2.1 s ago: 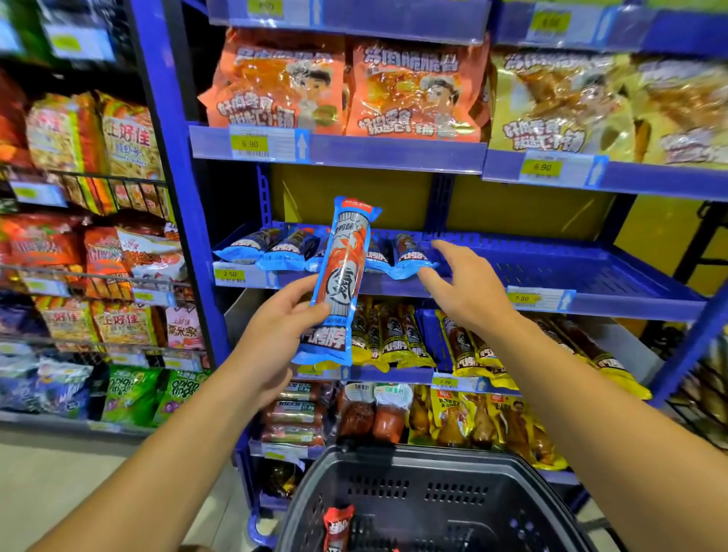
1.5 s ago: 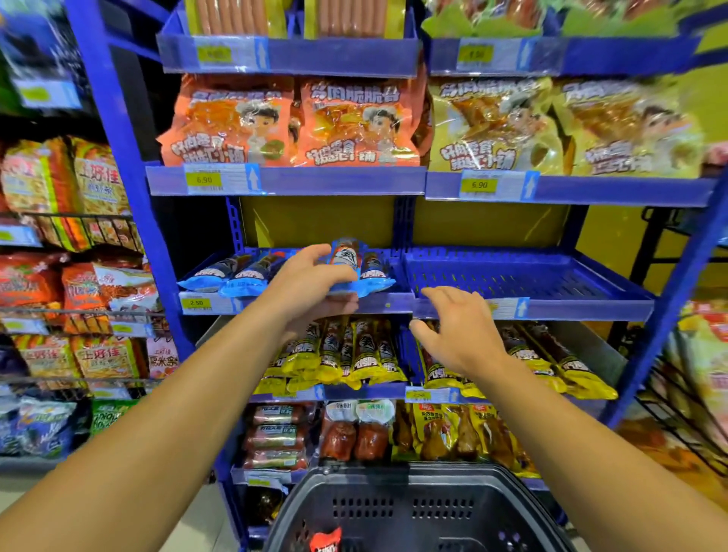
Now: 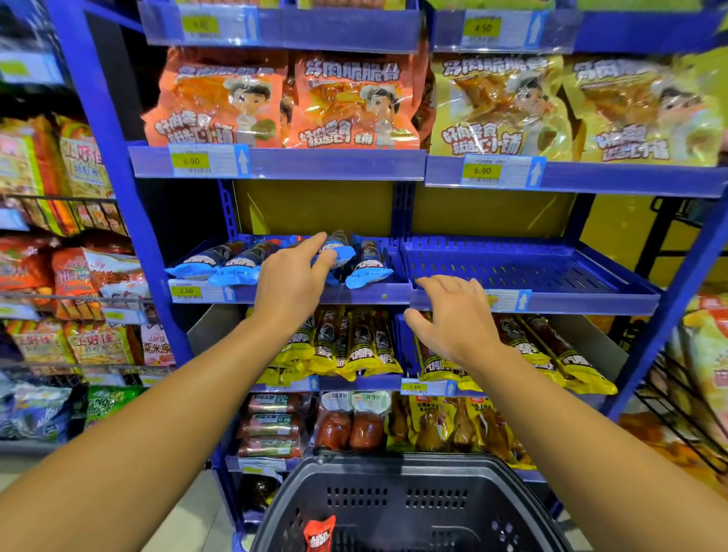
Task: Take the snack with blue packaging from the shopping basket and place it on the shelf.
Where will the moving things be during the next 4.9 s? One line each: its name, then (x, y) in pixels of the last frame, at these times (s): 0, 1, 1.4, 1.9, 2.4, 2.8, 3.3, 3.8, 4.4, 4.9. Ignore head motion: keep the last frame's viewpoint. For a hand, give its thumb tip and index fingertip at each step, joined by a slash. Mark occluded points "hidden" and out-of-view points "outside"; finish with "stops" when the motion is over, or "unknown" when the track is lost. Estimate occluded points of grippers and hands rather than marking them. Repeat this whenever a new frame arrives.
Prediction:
blue snack packet: (336, 250) (355, 253) (343, 260) stops
blue snack packet: hidden hidden hidden outside outside outside outside outside outside (357, 548)
left hand: (330, 250)/(321, 233) (349, 264)/(343, 255) (351, 270)/(344, 253) (389, 390)/(383, 342) outside/(387, 533) outside outside outside outside outside
right hand: (406, 305)/(418, 275) (405, 276)/(394, 263) (386, 286)/(390, 252) (407, 411)/(419, 351) outside/(453, 531) outside outside outside outside outside

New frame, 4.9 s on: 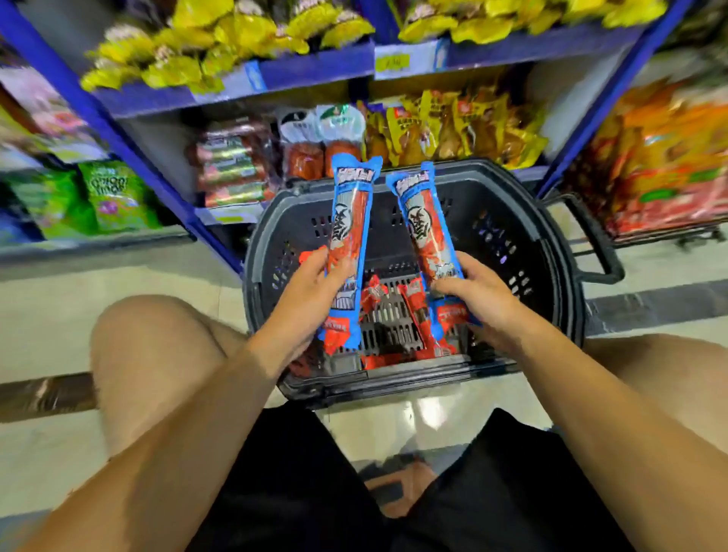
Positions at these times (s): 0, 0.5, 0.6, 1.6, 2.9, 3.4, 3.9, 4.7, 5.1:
blue snack packet: (347, 250) (336, 270) (340, 276) (341, 280) (316, 228) (208, 37) outside outside outside
blue snack packet: (431, 248) (427, 247) (429, 253) (436, 265) (384, 220) outside outside outside outside
left hand: (354, 264)/(357, 258) (347, 245)/(354, 261) (353, 253)/(356, 261) (354, 254)/(349, 228) (331, 291)/(336, 265) (235, 178)/(223, 123) outside outside outside
right hand: (429, 291)/(425, 271) (432, 256)/(418, 263) (423, 265)/(417, 266) (432, 232)/(431, 219) (399, 282)/(385, 270) (344, 157)/(355, 106) outside outside outside

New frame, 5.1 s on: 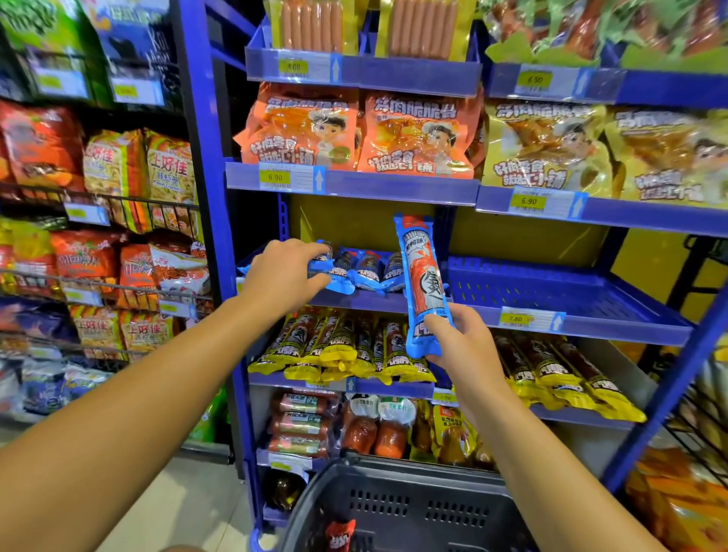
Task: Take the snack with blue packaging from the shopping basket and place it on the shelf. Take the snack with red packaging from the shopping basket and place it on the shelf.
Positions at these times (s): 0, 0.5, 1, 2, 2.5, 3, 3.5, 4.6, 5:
blue snack packet: (423, 286) (413, 279) (371, 259) (376, 259) (383, 267) stops
left hand: (328, 273)/(325, 245) (328, 267)/(326, 243) (324, 276)/(319, 246) (324, 271)/(318, 245) (370, 347)/(363, 305) outside/(422, 506) outside outside outside
right hand: (427, 311)/(432, 303) (419, 297)/(432, 283) (372, 245)/(377, 244) (371, 273)/(384, 249) (387, 362)/(401, 316) outside/(462, 508) outside outside outside

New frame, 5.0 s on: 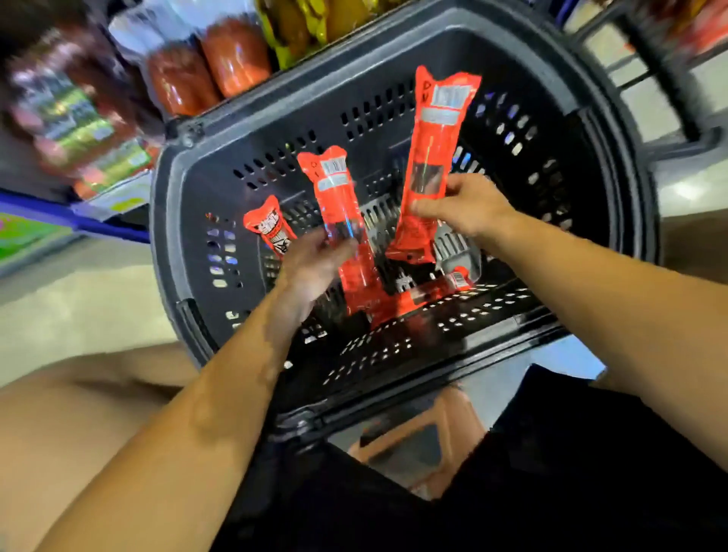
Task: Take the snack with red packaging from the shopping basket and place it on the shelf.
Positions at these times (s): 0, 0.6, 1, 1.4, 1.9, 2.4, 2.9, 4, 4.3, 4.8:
red snack packet: (344, 230) (269, 246) (322, 307) (327, 281) (321, 274) (289, 209) hidden hidden hidden hidden
red snack packet: (430, 168) (448, 230) (448, 264) (428, 248) (411, 230) (420, 147) hidden hidden hidden hidden
left hand: (356, 241)/(356, 242) (308, 310)/(310, 271) (330, 317)/(321, 302) (333, 310)/(331, 264) (339, 306)/(334, 266) (319, 260)/(263, 184) unknown
right hand: (411, 207)/(418, 207) (451, 226)/(416, 180) (424, 270)/(433, 178) (422, 234)/(413, 224) (407, 269)/(401, 231) (415, 205)/(410, 147) unknown

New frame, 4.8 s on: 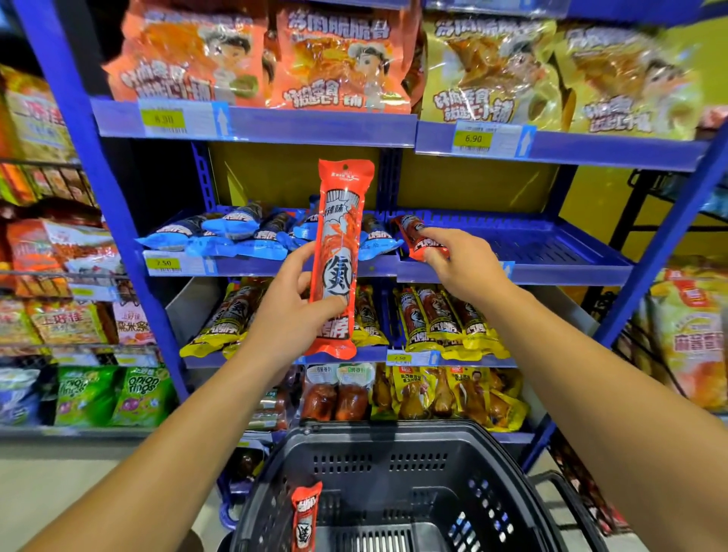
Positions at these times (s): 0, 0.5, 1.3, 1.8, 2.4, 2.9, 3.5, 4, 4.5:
red snack packet: (338, 258) (380, 263) (532, 262) (468, 239) (451, 232) (455, 234) (458, 237) (458, 237) hidden
left hand: (345, 296)/(323, 238) (381, 296)/(370, 251) (452, 272)/(443, 217) (418, 259)/(416, 206) (402, 259)/(404, 209) (410, 256)/(409, 207) (418, 268)/(416, 217) (432, 402)/(421, 344) outside/(381, 508)
right hand: (425, 247)/(423, 227) (434, 321)/(432, 282) (533, 296)/(545, 265) (476, 232)/(478, 235) (469, 229)/(468, 226) (455, 261)/(451, 230) (473, 270)/(470, 216) (437, 426)/(447, 359) outside/(424, 514)

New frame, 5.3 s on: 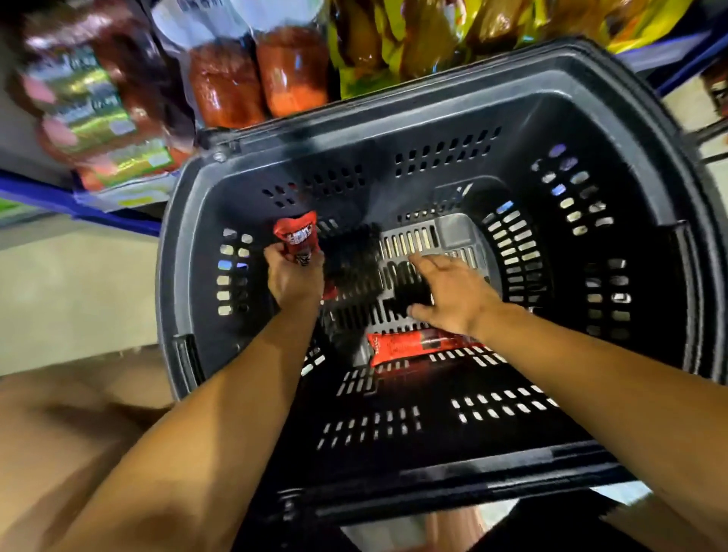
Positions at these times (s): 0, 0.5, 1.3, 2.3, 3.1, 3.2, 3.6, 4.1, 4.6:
red snack packet: (303, 250) (353, 237) (351, 288) (304, 396) (314, 369) (321, 366) (320, 351) (330, 327) (340, 350)
red snack packet: (421, 343) (421, 343) (418, 342) (505, 347) (448, 337) (457, 323) (452, 286) (527, 326) (455, 353)
left hand: (320, 249)/(289, 246) (362, 249)/(346, 239) (368, 275)/(358, 249) (286, 318)/(273, 279) (278, 336)/(276, 330) (279, 336)/(277, 330) (284, 340)/(275, 334) (302, 343)/(298, 334) (339, 363)/(338, 353)
right hand: (408, 305)/(412, 247) (424, 315)/(424, 265) (425, 354)/(423, 334) (510, 306)/(492, 292) (473, 368)/(439, 326) (466, 367)/(442, 348) (463, 381)/(483, 311) (616, 288)/(614, 273) (501, 317)/(490, 313)

